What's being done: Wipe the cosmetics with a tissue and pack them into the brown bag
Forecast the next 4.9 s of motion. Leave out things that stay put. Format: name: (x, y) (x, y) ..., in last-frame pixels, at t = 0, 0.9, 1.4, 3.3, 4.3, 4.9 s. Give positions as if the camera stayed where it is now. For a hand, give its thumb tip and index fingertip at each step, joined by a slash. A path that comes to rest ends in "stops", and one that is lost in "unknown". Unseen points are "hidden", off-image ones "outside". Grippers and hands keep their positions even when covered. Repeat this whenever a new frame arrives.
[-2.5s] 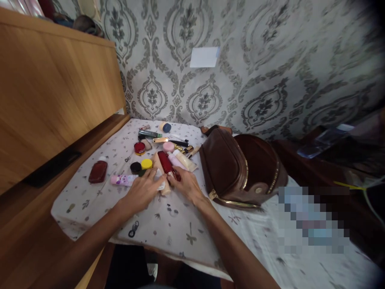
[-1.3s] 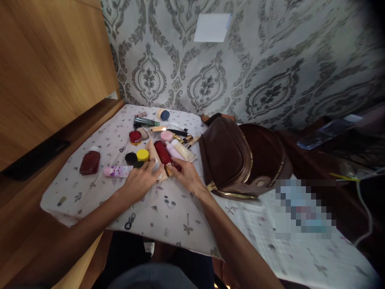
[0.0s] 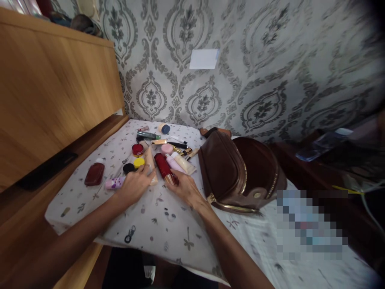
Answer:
red bottle with gold cap: (164, 168) (163, 157) (174, 171) (181, 174) (166, 192) (166, 193)
white tissue: hidden (160, 184) hidden (169, 199) (134, 195) (144, 177)
left hand: (147, 178)/(155, 171) (175, 168)/(174, 165) unknown
right hand: (166, 182)/(167, 176) (166, 184)/(167, 182) (168, 176)/(169, 176) (178, 186)/(173, 172) (159, 203)/(158, 193) (159, 204)/(158, 191)

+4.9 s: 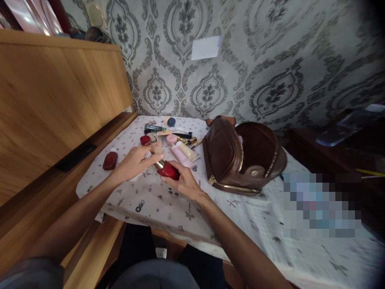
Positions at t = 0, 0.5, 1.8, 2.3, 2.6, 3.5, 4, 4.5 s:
red bottle with gold cap: (167, 169) (168, 170) (167, 170) (167, 169) (168, 169) (174, 181) (174, 176) (178, 169)
white tissue: (148, 155) (143, 159) (144, 163) (145, 159) (148, 157) (144, 167) (149, 166) (167, 146)
left hand: (163, 155)/(157, 163) (159, 159)/(158, 160) (159, 164)/(164, 161) (159, 164)/(162, 153) (161, 163)/(163, 156) (167, 156)/(170, 154) (170, 150)/(173, 146) (169, 143)/(174, 136)
right hand: (161, 177)/(161, 169) (161, 176)/(161, 167) (160, 178)/(161, 168) (160, 177)/(161, 170) (160, 177)/(162, 171) (174, 166)/(159, 177) (175, 159)/(161, 167) (180, 155)/(172, 159)

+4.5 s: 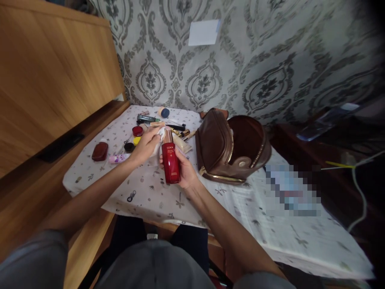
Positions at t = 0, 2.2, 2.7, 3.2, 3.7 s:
red bottle with gold cap: (170, 159) (172, 159) (173, 159) (177, 154) (177, 153)
white tissue: (160, 136) (169, 135) (171, 141) (177, 163) (175, 165)
left hand: (162, 133)/(167, 126) (164, 135)/(173, 131) (166, 142)/(176, 140) (170, 167)/(184, 167) (174, 168)/(179, 171)
right hand: (173, 146)/(165, 149) (175, 146)/(169, 149) (176, 147)/(173, 148) (181, 143)/(176, 149) (181, 144)/(173, 150)

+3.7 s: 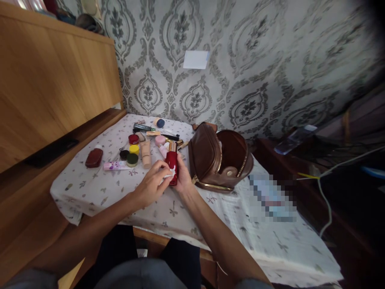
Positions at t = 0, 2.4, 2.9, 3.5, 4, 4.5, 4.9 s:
white tissue: (171, 173) (167, 148) (173, 160) (177, 176) (166, 149) (176, 169) (178, 178)
left hand: (170, 176)/(174, 178) (166, 149)/(170, 149) (172, 162)/(179, 163) (173, 174)/(181, 176) (164, 149)/(169, 149) (174, 170)/(182, 171) (174, 177)/(183, 178)

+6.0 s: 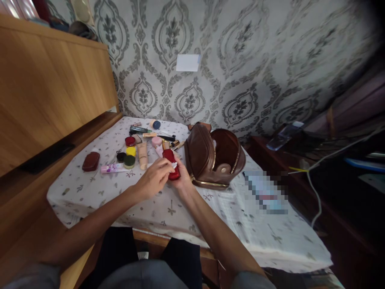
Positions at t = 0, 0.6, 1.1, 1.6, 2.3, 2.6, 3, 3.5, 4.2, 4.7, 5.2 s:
red bottle with gold cap: (170, 161) (167, 166) (169, 165) (169, 160) (167, 164) (168, 160) (168, 160) (163, 164) (167, 158) (164, 163) (167, 159)
white tissue: (173, 166) (162, 158) (165, 156) (172, 176) (160, 150) (171, 168) (170, 176) (155, 147) (171, 175) (156, 148) (170, 177)
left hand: (169, 170)/(176, 174) (161, 158)/(167, 158) (163, 160)/(170, 159) (169, 177)/(178, 177) (159, 152)/(164, 152) (168, 169)/(175, 172) (168, 173)/(174, 175) (155, 147)/(158, 146) (168, 176)/(176, 177) (157, 149)/(161, 148) (166, 178)/(174, 179)

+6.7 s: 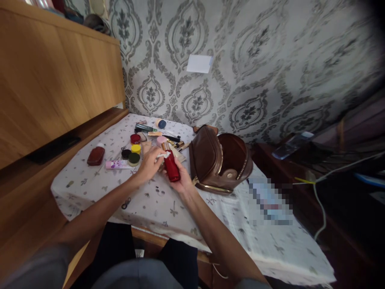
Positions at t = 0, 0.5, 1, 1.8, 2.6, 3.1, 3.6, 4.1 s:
red bottle with gold cap: (170, 164) (171, 160) (169, 164) (171, 163) (179, 163) (268, 152) (244, 140) hidden
white tissue: (164, 155) (172, 170) (163, 151) (163, 150) (161, 193) (192, 174) (204, 163) hidden
left hand: (162, 155)/(166, 156) (170, 173)/(177, 173) (162, 153)/(166, 153) (163, 151)/(165, 149) (162, 177)/(162, 166) (210, 161)/(200, 164) (221, 156)/(223, 153) (217, 155)/(221, 151)
right hand: (172, 156)/(168, 156) (173, 157)/(169, 158) (171, 158)/(168, 156) (175, 155)/(169, 155) (193, 149)/(195, 140) (304, 136)/(304, 121) (248, 125)/(250, 120) (219, 143)/(218, 137)

